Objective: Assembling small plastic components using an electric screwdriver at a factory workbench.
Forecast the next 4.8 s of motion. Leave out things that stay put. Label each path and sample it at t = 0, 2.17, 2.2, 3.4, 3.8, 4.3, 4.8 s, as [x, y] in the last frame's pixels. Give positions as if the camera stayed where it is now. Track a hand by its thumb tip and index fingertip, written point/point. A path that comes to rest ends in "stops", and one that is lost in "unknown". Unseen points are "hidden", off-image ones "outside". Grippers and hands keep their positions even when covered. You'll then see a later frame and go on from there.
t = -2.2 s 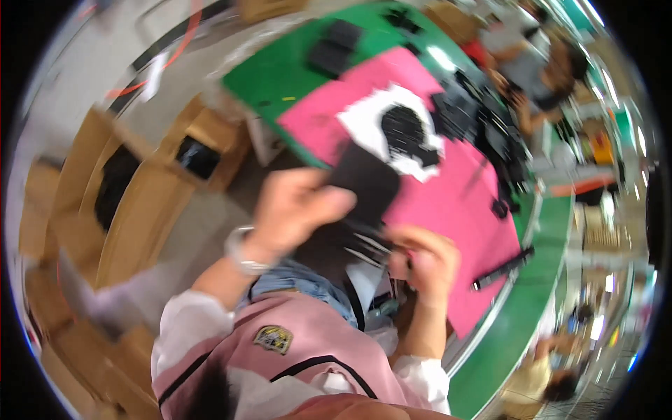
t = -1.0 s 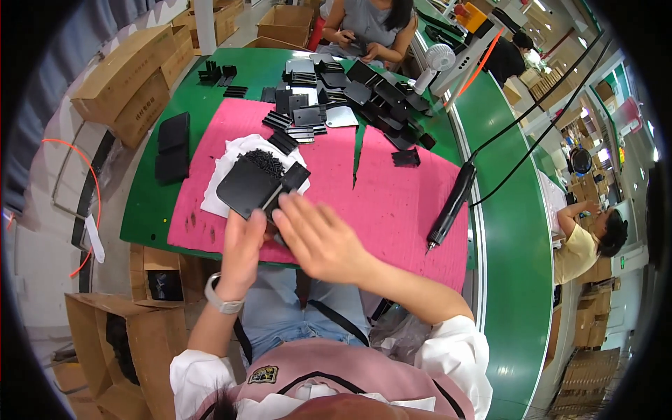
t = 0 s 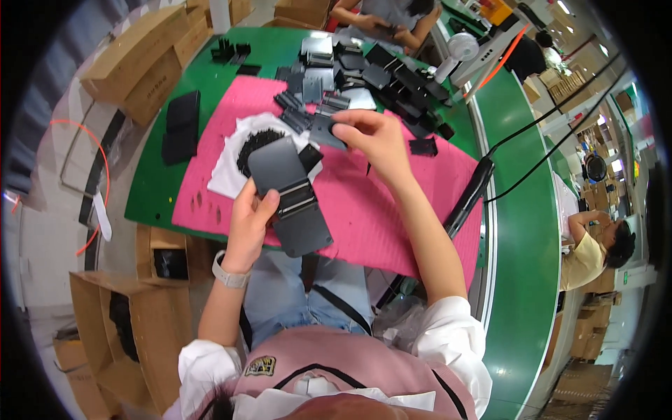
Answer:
black electric screwdriver: [469, 197] [458, 190] [460, 192] [471, 262] [475, 218] [460, 188] [450, 173]
black folding phone stand: [291, 196] [345, 210] stops
small black cover plate: [328, 130] [349, 207] stops
left hand: [276, 187]/[278, 170] [259, 142]/[255, 140] [261, 142]/[256, 139] [362, 240]/[363, 231] [324, 220]/[308, 183] [335, 204]/[326, 179] [338, 204]/[328, 185]
right hand: [333, 134]/[331, 124] [455, 183]/[476, 177] [456, 181]/[474, 175] [514, 303]/[496, 249] [511, 240]/[477, 185] [466, 198]/[437, 158] [420, 183]/[414, 157]

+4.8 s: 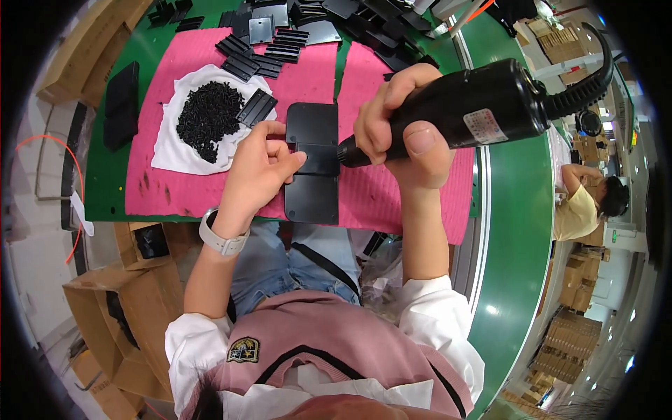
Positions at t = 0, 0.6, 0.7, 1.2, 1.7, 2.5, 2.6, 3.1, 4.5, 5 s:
black electric screwdriver: [446, 115] [433, 108] [442, 113] [492, 185] [451, 187] [417, 163] [424, 148] [375, 115] [470, 125] [470, 142]
black folding phone stand: [312, 164] [313, 164] [313, 162] [311, 163] [311, 163] [311, 163] [311, 163] [311, 167] [102, 282] hidden
left hand: [303, 156]/[291, 134] [303, 156]/[291, 135] [302, 153]/[290, 133] [277, 167]/[281, 156] [302, 212]/[305, 204] [290, 178]/[281, 146] [287, 154]/[280, 137] [302, 153]/[293, 146] [102, 292]/[104, 286] [100, 298]/[101, 294]
right hand: [404, 132]/[393, 94] [389, 138]/[371, 103] [378, 151]/[369, 105] [546, 216]/[501, 145] [526, 210]/[469, 153] [516, 163]/[437, 98] [499, 155]/[415, 87] [356, 129]/[340, 87] [454, 126]/[482, 108] [370, 68]/[379, 35]

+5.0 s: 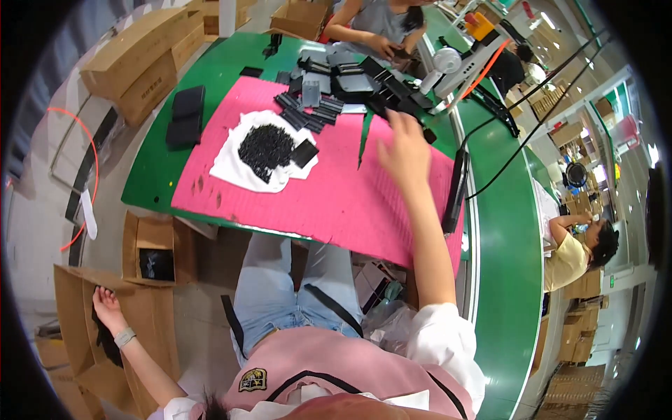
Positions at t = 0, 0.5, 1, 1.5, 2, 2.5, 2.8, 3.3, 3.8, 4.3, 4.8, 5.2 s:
black electric screwdriver: [456, 191] [456, 191] [456, 191] [456, 191] [456, 191] [456, 191] [456, 191] [456, 191] [456, 191] [456, 198] [481, 188] [465, 209]
black folding phone stand: hidden [369, 78] [280, 177] [294, 185] [305, 188] [306, 195] [304, 194] [312, 199] [356, 189] stops
small black cover plate: hidden hidden hidden [336, 113] [343, 151] [312, 190] [309, 192] [317, 195] [359, 186] stops
left hand: [94, 290]/[97, 288] [177, 182]/[184, 175] [272, 166]/[274, 152] [286, 175]/[289, 162] [295, 174]/[298, 169] [299, 180]/[305, 174] [299, 178]/[305, 172] [313, 185]/[316, 181] [270, 142]/[267, 136] [269, 135]/[269, 133] [335, 193]/[335, 193] [350, 222]/[352, 220]
right hand: [385, 137]/[394, 111] [367, 90]/[370, 71] [325, 159]/[320, 144] [338, 122]/[347, 119] [341, 168]/[349, 160] [317, 208]/[325, 195] [313, 209]/[321, 197] [320, 212]/[327, 200] [408, 184]/[414, 176] [449, 189]/[470, 189] [492, 203]/[469, 150] [507, 227]/[481, 187]

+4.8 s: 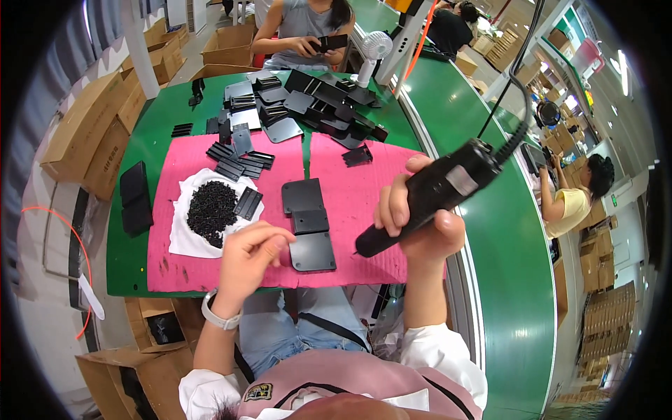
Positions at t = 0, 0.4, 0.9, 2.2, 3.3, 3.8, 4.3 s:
black electric screwdriver: [430, 196] [417, 227] [396, 216] [369, 162] [391, 194] [382, 204] [371, 200]
left hand: [281, 241]/[282, 241] [306, 265]/[308, 261] [315, 281]/[313, 273] [297, 234]/[296, 224] [294, 238]/[295, 229] [291, 250]/[294, 241] [285, 249]/[288, 241]
right hand: [445, 215]/[405, 154] [472, 237]/[428, 198] [433, 209]/[381, 190] [333, 175]/[336, 158] [420, 196]/[380, 170] [418, 204]/[379, 177] [425, 179]/[374, 161]

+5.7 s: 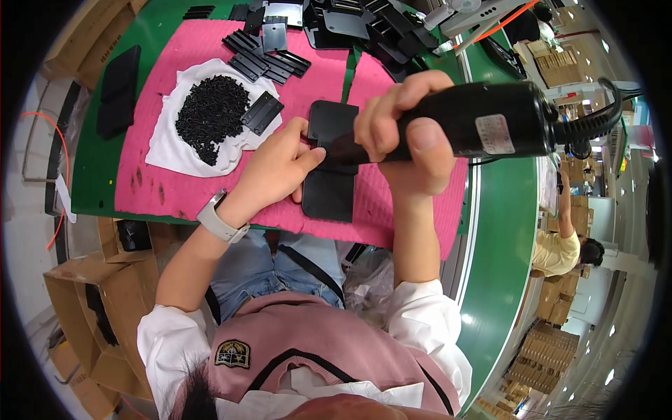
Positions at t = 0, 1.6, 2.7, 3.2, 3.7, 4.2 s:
black electric screwdriver: [441, 126] [463, 158] stops
black folding phone stand: [330, 163] [294, 189] hidden hidden hidden hidden
black folding phone stand: hidden hidden [321, 23] [325, 23] [208, 195] [225, 188]
small black cover plate: [261, 112] [261, 112] [261, 112] [261, 112] [261, 112] [293, 109]
left hand: [321, 154]/[311, 141] [286, 205]/[252, 175] [109, 344]/[111, 340] [98, 273]/[104, 260] [196, 183]/[200, 157] [209, 171]/[221, 150]
right hand: [419, 124]/[399, 85] [323, 226]/[323, 188] [321, 35]/[320, 12] [351, 50]/[330, 12] [294, 173]/[275, 144] [302, 123]/[292, 103]

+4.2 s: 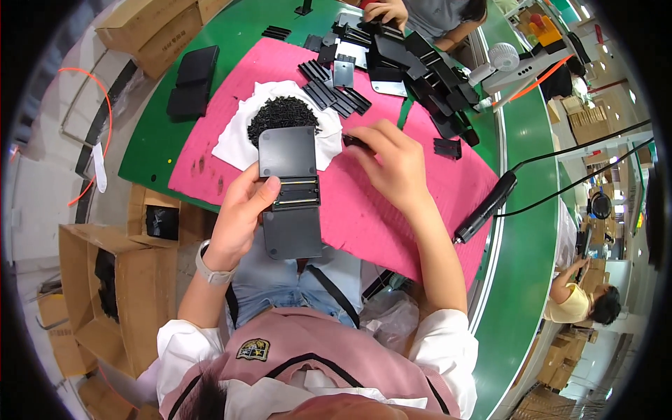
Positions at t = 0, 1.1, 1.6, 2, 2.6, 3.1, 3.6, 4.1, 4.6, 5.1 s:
black electric screwdriver: [486, 207] [486, 207] [482, 199] [511, 203] [477, 227] [469, 221] [479, 213] [468, 215] [460, 227] [471, 230]
black folding phone stand: [290, 193] [348, 204] [348, 204] [348, 204] [348, 204] [348, 204] [345, 204] [347, 206] [348, 204] [354, 203]
small black cover plate: [355, 142] [356, 201] [356, 201] [356, 201] [356, 201] [356, 201] [352, 201] [352, 204] [353, 200] [351, 197]
left hand: [276, 176]/[287, 162] [301, 131]/[299, 123] [284, 107]/[280, 106] [339, 183]/[340, 172] [340, 216]/[344, 207] [337, 221]/[337, 213] [329, 180]/[332, 173] [336, 189]/[340, 182] [334, 185]/[338, 180] [344, 227]/[349, 214]
right hand: [359, 155]/[355, 137] [469, 199]/[474, 192] [480, 186]/[502, 182] [527, 230]/[511, 153] [540, 265]/[516, 192] [527, 240]/[494, 179] [501, 234]/[465, 171] [418, 242]/[419, 190] [417, 251]/[419, 194] [534, 256]/[508, 204]

